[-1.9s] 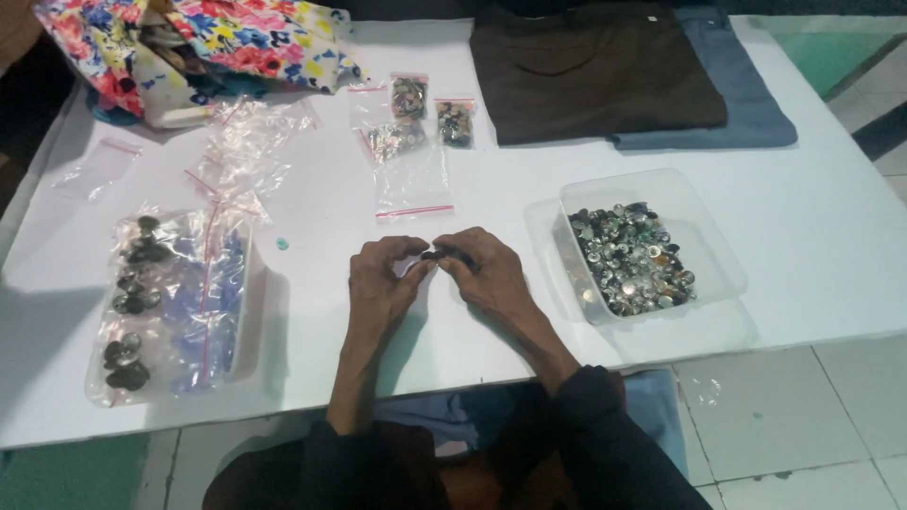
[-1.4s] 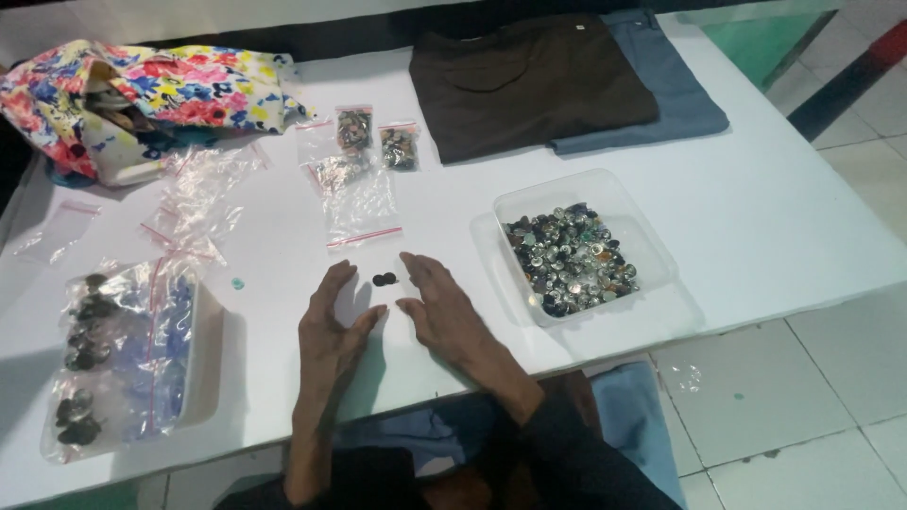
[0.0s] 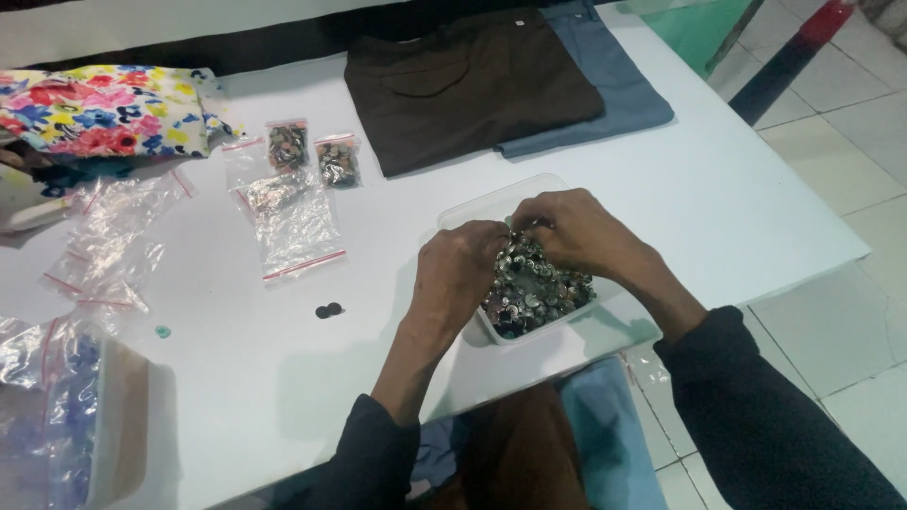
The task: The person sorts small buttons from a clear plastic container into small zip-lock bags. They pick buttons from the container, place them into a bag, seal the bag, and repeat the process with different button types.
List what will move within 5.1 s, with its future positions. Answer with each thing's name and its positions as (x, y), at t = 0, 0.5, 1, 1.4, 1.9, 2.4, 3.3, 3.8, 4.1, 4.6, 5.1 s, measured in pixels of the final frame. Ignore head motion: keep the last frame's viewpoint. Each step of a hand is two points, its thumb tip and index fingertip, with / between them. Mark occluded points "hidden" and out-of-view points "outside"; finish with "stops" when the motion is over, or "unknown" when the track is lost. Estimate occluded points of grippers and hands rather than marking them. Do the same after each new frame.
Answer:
left hand: (497, 241)/(506, 229) (488, 249)/(496, 238) (483, 249)/(491, 239) (485, 250)/(491, 240) (484, 250)/(488, 243) stops
right hand: (532, 230)/(514, 226) (561, 244)/(548, 250) (522, 251)/(511, 256) (559, 233)/(548, 237) (523, 256)/(518, 249) (528, 251)/(512, 238) (543, 225)/(526, 213) (535, 212)/(524, 207) (541, 244)/(537, 238) (540, 240)/(530, 237) (533, 250)/(526, 240)

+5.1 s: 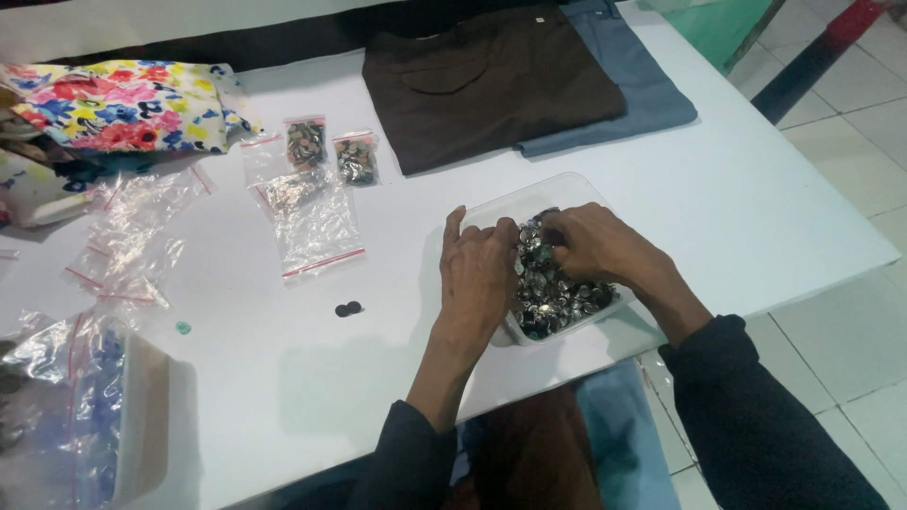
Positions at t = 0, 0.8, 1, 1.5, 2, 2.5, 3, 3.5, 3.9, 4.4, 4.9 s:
round black button: hidden hidden hidden (464, 269) (342, 331) (338, 329) (334, 326) (339, 322) stops
round black button: hidden (530, 233) (528, 236) (485, 268) (353, 328) (353, 322) stops
left hand: (506, 253)/(510, 247) (509, 252)/(513, 245) (508, 253)/(513, 246) (465, 285)/(470, 292) (345, 336)/(341, 329) (341, 337)/(330, 326) (341, 333)/(333, 325) (343, 332)/(330, 316) (345, 332)/(330, 316) (346, 339)/(324, 320) (361, 357)/(346, 337)
right hand: (555, 249)/(547, 239) (537, 252)/(521, 224) (536, 252)/(522, 236) (500, 288)/(486, 263) (356, 327)/(348, 319) (360, 329)/(360, 305) (359, 327)/(357, 298) (359, 324)/(360, 298) (361, 324)/(360, 297) (362, 326)/(359, 296) (409, 385)/(398, 349)

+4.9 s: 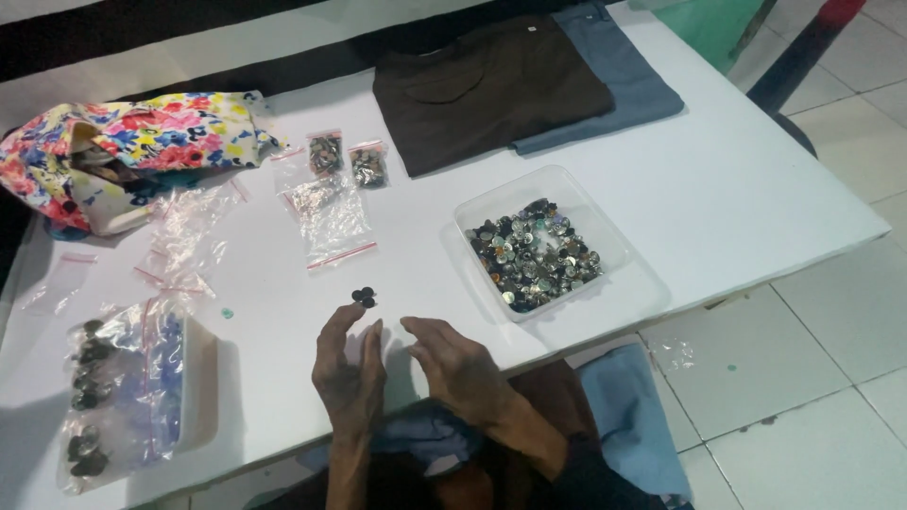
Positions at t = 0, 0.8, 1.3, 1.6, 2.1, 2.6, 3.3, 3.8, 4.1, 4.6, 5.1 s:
left hand: (372, 329)/(359, 311) (514, 238)/(525, 222) (527, 238)/(524, 216) (521, 237)/(529, 223) (517, 233)/(529, 227) (515, 236)/(522, 233) (523, 214)/(526, 209) (531, 221)/(534, 203) (528, 230)/(535, 219) stops
right hand: (413, 352)/(402, 320) (569, 230)/(555, 232) (541, 226)/(534, 227) (567, 236)/(561, 241) (548, 237)/(547, 243) (557, 235)/(550, 237) (541, 215)/(532, 207) (549, 209)/(538, 193) (555, 214)/(542, 207) (553, 199)/(543, 196) (550, 227)/(548, 225)

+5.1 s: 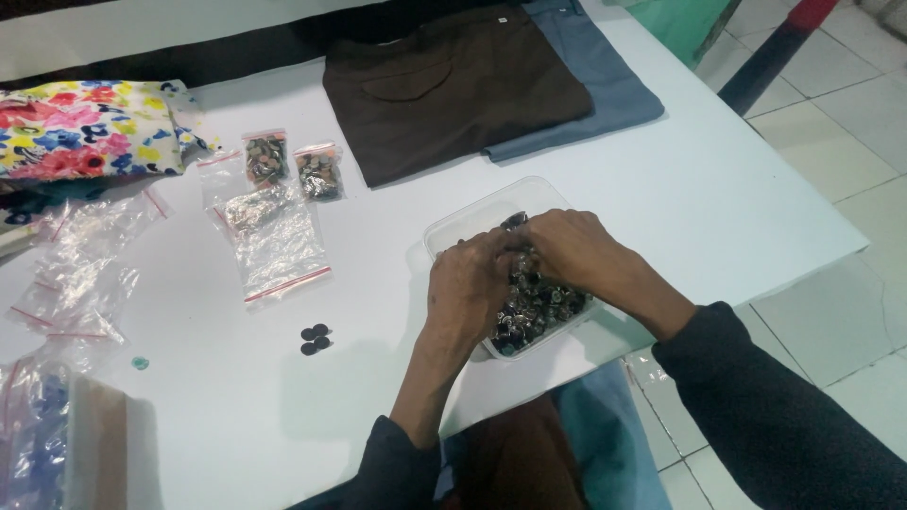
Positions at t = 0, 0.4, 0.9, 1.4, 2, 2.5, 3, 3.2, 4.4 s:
round black button: hidden hidden hidden (509, 232) (306, 375) (304, 366) stops
round black button: hidden hidden (526, 243) (527, 227) (331, 358) (334, 348) stops
left hand: (506, 257)/(518, 244) (504, 256)/(512, 245) (506, 258)/(514, 248) (493, 248)/(506, 242) (303, 380)/(300, 374) (310, 373)/(306, 359) (277, 379)/(276, 365) (239, 366)/(221, 349) (222, 362)/(197, 349)
right hand: (530, 249)/(526, 247) (529, 244)/(522, 243) (526, 243)/(510, 242) (528, 245)/(525, 217) (326, 363)/(321, 354) (329, 357)/(329, 340) (317, 366)/(310, 345) (236, 377)/(219, 366) (107, 291)/(118, 279)

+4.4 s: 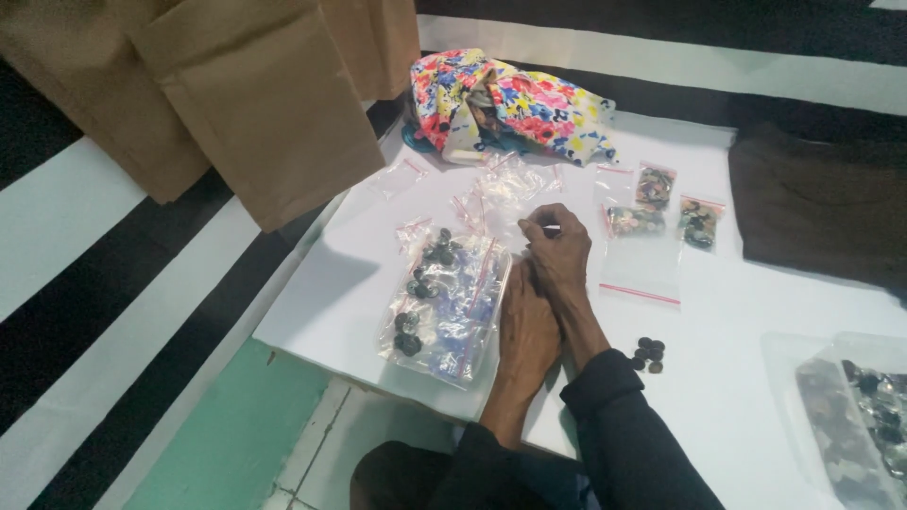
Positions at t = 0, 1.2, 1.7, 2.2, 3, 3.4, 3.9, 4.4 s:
small clear zip-lock bag: (536, 227) (676, 333) (689, 359) (673, 372) (680, 359) (685, 362) (684, 361) (698, 372)
left hand: (556, 317)/(542, 296) (666, 336)/(668, 332) (693, 374)/(697, 353) (667, 375)/(679, 366) (675, 372)/(679, 368) (687, 377)/(683, 387) (680, 375)/(671, 379) (688, 383)/(679, 369)
right hand: (525, 223)/(533, 219) (718, 320)/(705, 306) (692, 368)/(698, 343) (697, 368)/(698, 343) (707, 385)/(710, 328) (699, 397)/(706, 337) (719, 404)/(695, 372) (745, 433)/(723, 409)

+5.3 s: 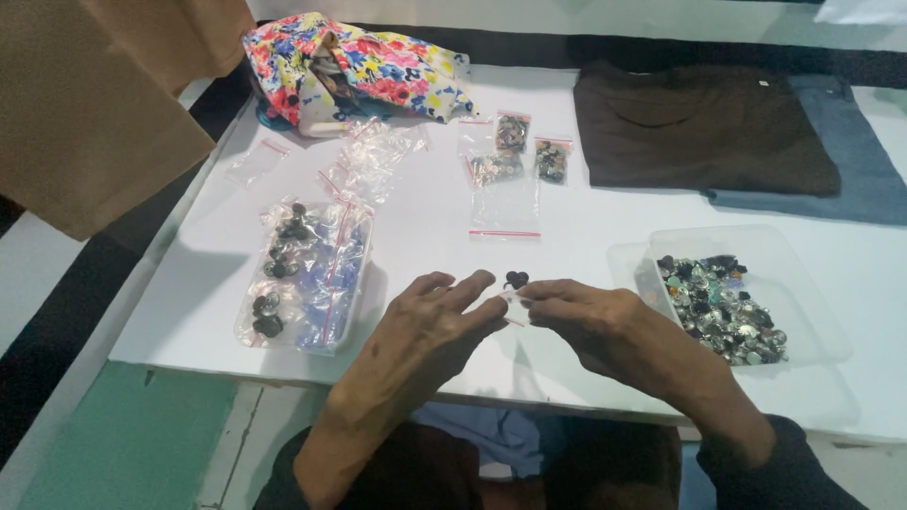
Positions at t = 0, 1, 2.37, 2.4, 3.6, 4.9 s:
round black button: hidden (519, 291) (491, 286) (491, 293) hidden hidden
small clear zip-lock bag: (513, 306) (468, 296) stops
left hand: (489, 323)/(512, 304) (452, 301)/(461, 296) (466, 295)/(472, 279) (464, 295)/(470, 280) (456, 300)/(457, 289) (462, 300)/(463, 292)
right hand: (541, 316)/(524, 320) (522, 282)/(520, 270) (503, 293)/(477, 264) (503, 294)/(477, 262) (520, 299)/(516, 283) (513, 292)/(505, 279)

